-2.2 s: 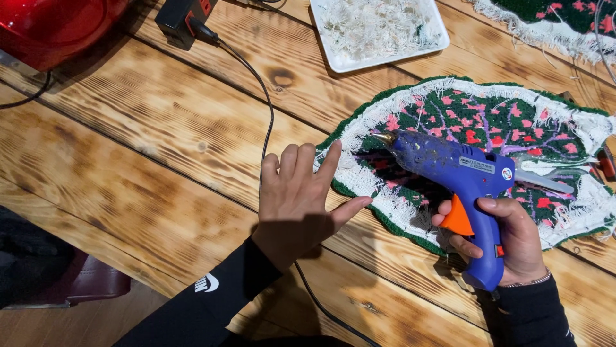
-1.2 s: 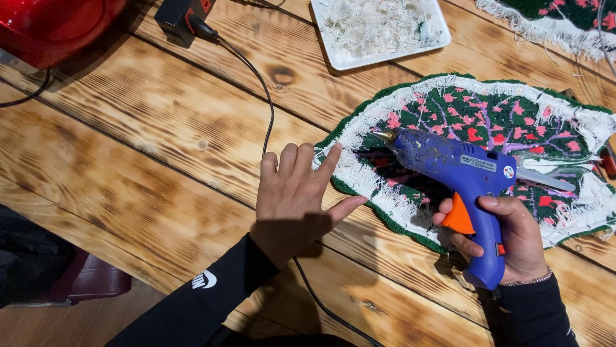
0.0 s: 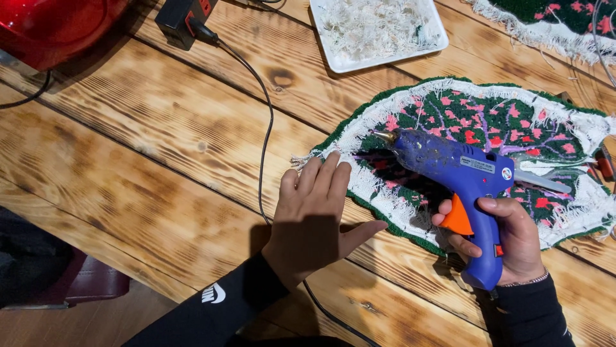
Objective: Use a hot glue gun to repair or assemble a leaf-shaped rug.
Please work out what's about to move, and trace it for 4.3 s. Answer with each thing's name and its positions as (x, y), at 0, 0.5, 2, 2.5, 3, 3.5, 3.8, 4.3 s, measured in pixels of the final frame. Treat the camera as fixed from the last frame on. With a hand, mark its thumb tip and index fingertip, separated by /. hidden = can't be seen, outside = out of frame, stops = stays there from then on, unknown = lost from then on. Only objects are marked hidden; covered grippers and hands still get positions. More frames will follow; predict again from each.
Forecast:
left hand: (384, 227)/(341, 164) (394, 223)/(349, 160) (374, 229)/(329, 164) (379, 228)/(334, 165) (379, 222)/(335, 162) (374, 212)/(336, 159) (318, 157)/(303, 141) (330, 147)/(316, 127)

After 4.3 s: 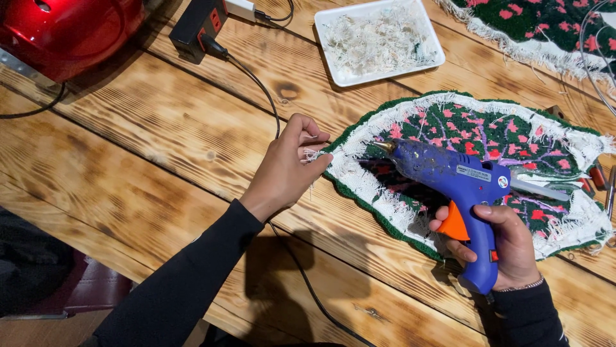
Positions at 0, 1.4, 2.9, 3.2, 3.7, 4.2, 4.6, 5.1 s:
blue hot glue gun: (460, 185) (471, 183) (520, 185) (523, 186) (534, 187) (547, 189) (572, 191) (609, 194)
left hand: (330, 157)/(317, 138) (339, 123)/(341, 115) (372, 130)/(372, 127) (384, 77)/(367, 79) (370, 55)/(354, 54) (389, 57)/(376, 57) (394, 8)/(395, 22) (435, 39)/(428, 44)
right hand: (483, 206)/(446, 203) (499, 221)/(453, 197) (543, 286)/(491, 198) (542, 284)/(495, 195) (552, 287)/(503, 200) (563, 289)/(514, 204) (585, 292)/(539, 201) outside/(572, 207)

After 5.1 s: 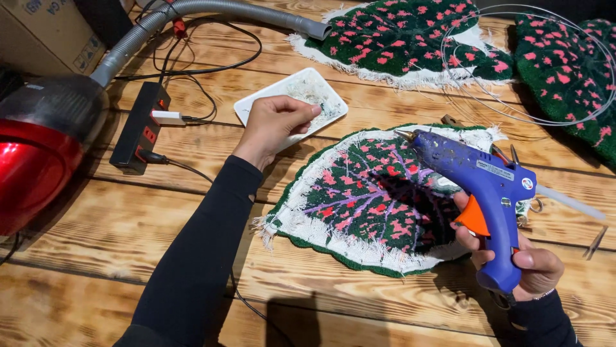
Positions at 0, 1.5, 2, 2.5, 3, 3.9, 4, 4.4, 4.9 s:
blue hot glue gun: (483, 181) (394, 108) (378, 98) (377, 102) (377, 101) (378, 100) (378, 100) (376, 98) (372, 97)
left hand: (316, 110)/(314, 114) (279, 98)/(273, 100) (277, 94)/(273, 94) (272, 85)/(268, 89) (279, 90)/(276, 90) (277, 91)/(270, 86) (278, 93)/(273, 86) (280, 87)/(276, 84) (273, 75)/(273, 82)
right hand: (523, 258)/(471, 199) (420, 163)/(383, 122) (409, 140)/(367, 112) (407, 116)/(367, 108) (409, 115)/(369, 106) (411, 117)/(369, 106) (411, 116)/(368, 105) stops

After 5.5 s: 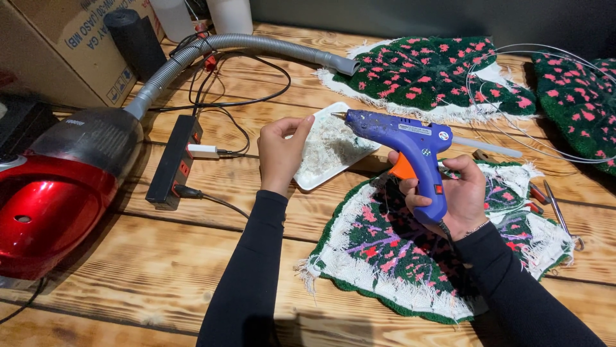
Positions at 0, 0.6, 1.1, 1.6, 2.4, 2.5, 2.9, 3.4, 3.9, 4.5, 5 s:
left hand: (311, 119)/(307, 124) (294, 123)/(290, 132) (300, 158)/(289, 148) (311, 167)/(307, 159) (308, 143)/(308, 141) (309, 141)/(309, 135) (311, 140)/(310, 128) (316, 137)/(318, 130) (320, 133)/(318, 125) (317, 129)/(314, 121) (318, 132)/(309, 117)
right hand: (449, 161)/(398, 146) (430, 155)/(394, 157) (430, 150)/(392, 154) (434, 150)/(395, 155) (447, 149)/(404, 149) (448, 150)/(404, 149) (438, 152)/(395, 154) (434, 158)/(397, 159) (430, 162)/(398, 161) (431, 164)/(399, 163) (435, 161)/(403, 161)

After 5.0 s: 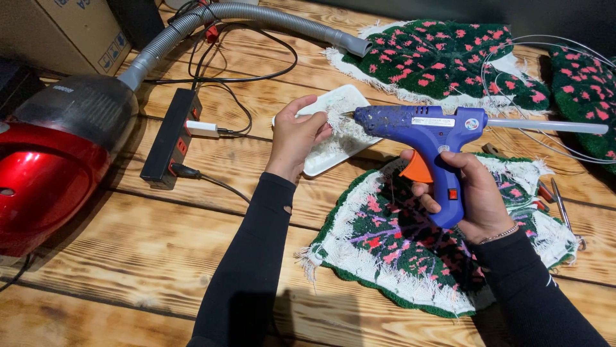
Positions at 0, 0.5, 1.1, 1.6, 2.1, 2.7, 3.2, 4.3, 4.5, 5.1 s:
blue hot glue gun: (430, 134) (427, 137) (450, 138) (443, 135) (440, 136) (437, 139) (434, 145) (448, 145) (453, 143) (456, 140)
left hand: (325, 115)/(316, 98) (325, 113)/(315, 94) (303, 105)/(295, 91) (317, 109)/(315, 108) (346, 112)/(339, 113) (321, 111)/(316, 111) (312, 112)/(302, 118) (286, 122)/(283, 122) (290, 120)/(287, 120) (327, 154)/(329, 156)
right hand: (448, 151)/(414, 149) (444, 153)/(411, 151) (468, 153)/(433, 151) (468, 149)/(431, 141) (466, 151)/(428, 141) (465, 151)/(426, 142) (461, 157)/(424, 150) (473, 157)/(437, 150) (478, 154)/(441, 147) (480, 152)/(443, 146)

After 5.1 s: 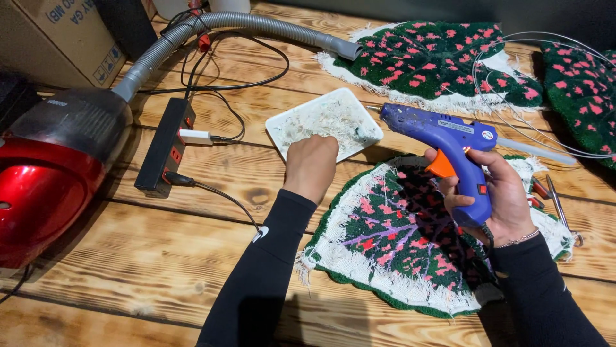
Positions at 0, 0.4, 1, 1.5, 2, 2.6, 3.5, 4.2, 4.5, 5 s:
blue hot glue gun: (451, 138) (451, 137) (473, 130) (511, 130) (512, 128) (478, 128) (453, 132) (424, 128) (425, 128) (430, 125)
white tray of yarn scraps: (324, 129) (318, 117) (314, 117) stops
left hand: (324, 155)/(326, 158) (292, 136)/(293, 138) (369, 154)/(363, 154) (395, 126)/(396, 129) (392, 130)/(395, 126) (317, 97)/(314, 98) (332, 104)/(328, 102) (331, 106)/(327, 95) (333, 105)/(335, 94) (330, 100)/(335, 93)
right hand: (475, 150)/(439, 145) (475, 149)/(435, 144) (500, 142)/(455, 136) (539, 144)/(492, 133) (539, 146)/(494, 135) (506, 141)/(460, 132) (480, 143)/(436, 137) (451, 140)/(412, 137) stops

